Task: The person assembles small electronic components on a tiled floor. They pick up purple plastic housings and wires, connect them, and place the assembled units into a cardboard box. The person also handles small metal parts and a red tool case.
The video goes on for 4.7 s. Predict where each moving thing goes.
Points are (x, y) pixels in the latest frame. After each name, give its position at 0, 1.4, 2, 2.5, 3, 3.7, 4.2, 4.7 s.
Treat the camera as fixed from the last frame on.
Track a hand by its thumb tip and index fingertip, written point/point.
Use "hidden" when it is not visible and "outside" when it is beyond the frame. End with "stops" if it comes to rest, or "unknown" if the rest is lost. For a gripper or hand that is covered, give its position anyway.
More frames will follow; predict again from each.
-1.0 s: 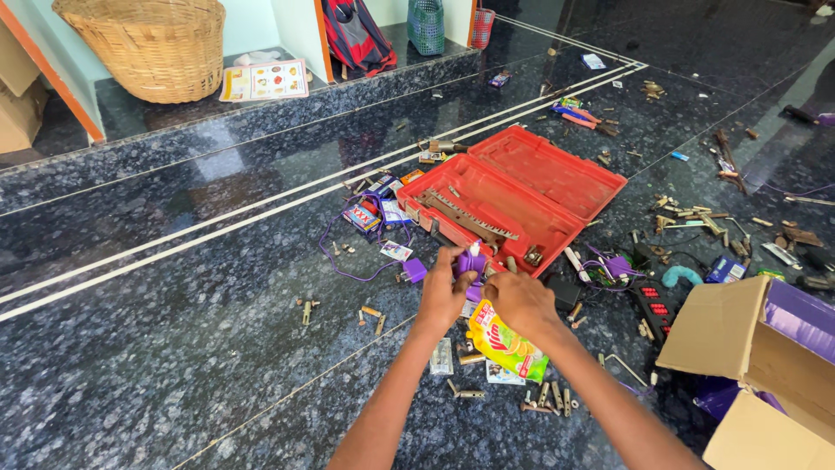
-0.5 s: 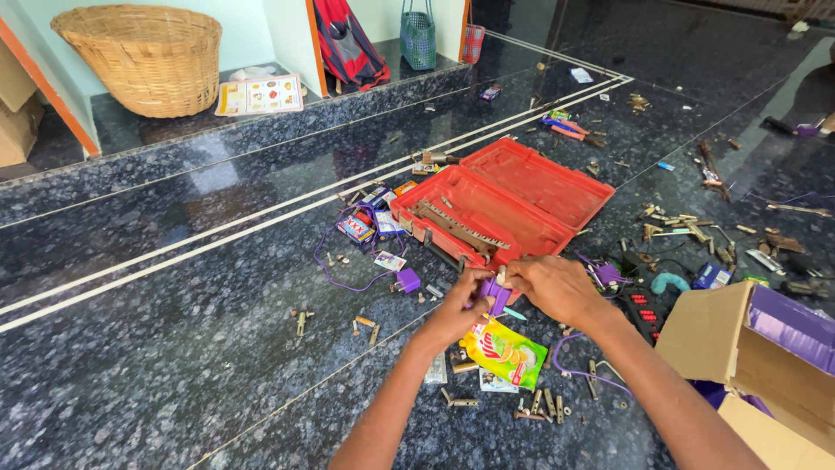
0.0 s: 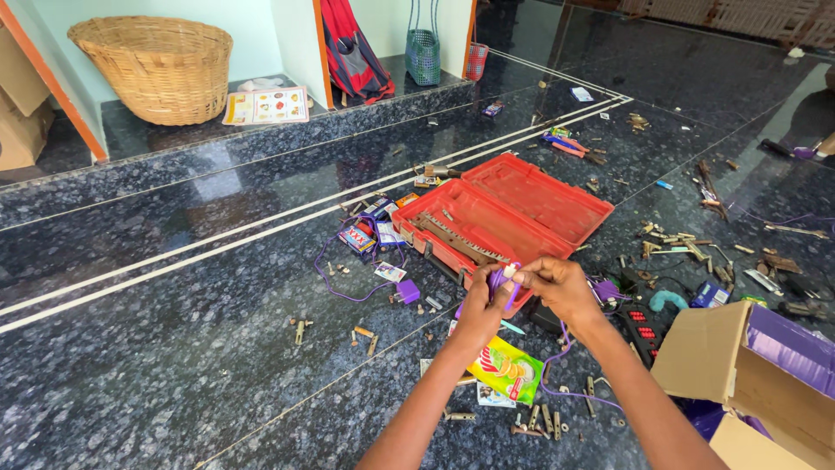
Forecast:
purple charger with wound cord: (504, 286) (409, 303) (406, 304) (445, 316) (465, 319) (456, 315) stops
left hand: (511, 283)/(500, 267) (407, 304)/(401, 301) (413, 309)/(401, 303) (448, 321)/(441, 304) (468, 324)/(462, 307) (447, 315)/(448, 303) stops
right hand: (520, 276)/(519, 279) (428, 341)/(423, 338) (425, 339)/(423, 342) (458, 311)/(462, 309) (475, 305)/(482, 304) (467, 300)/(466, 296) (468, 297)/(470, 302) (474, 292)/(464, 299)

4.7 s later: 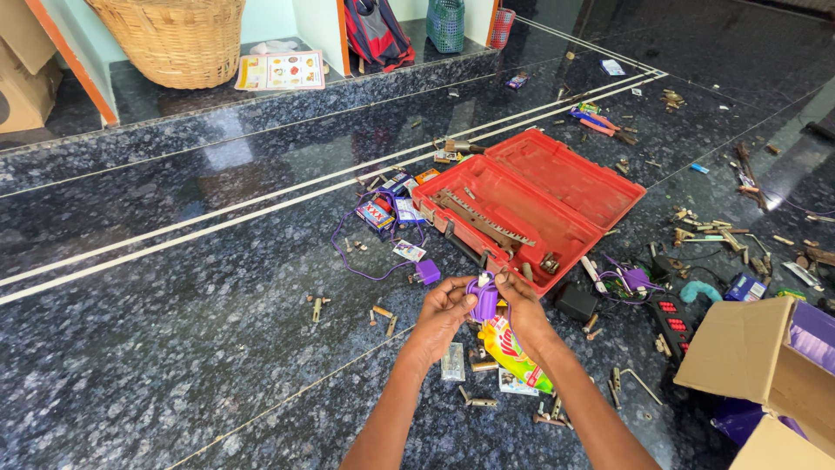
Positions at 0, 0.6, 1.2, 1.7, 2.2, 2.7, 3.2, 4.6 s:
purple charger with wound cord: (483, 298) (483, 294) (453, 269) (457, 284) (477, 299) (501, 307) (526, 306) (458, 273)
left hand: (473, 297)/(477, 282) (473, 294)/(473, 279) (451, 268)/(438, 262) (460, 284)/(446, 272) (479, 308)/(470, 289) (505, 315)/(497, 295) (524, 317)/(521, 296) (456, 271)/(446, 267)
right hand: (500, 276)/(488, 282) (500, 282)/(491, 284) (473, 308)/(468, 298) (480, 308)/(477, 306) (512, 301)/(496, 291) (532, 299)/(512, 289) (546, 283)/(531, 277) (474, 300)/(468, 298)

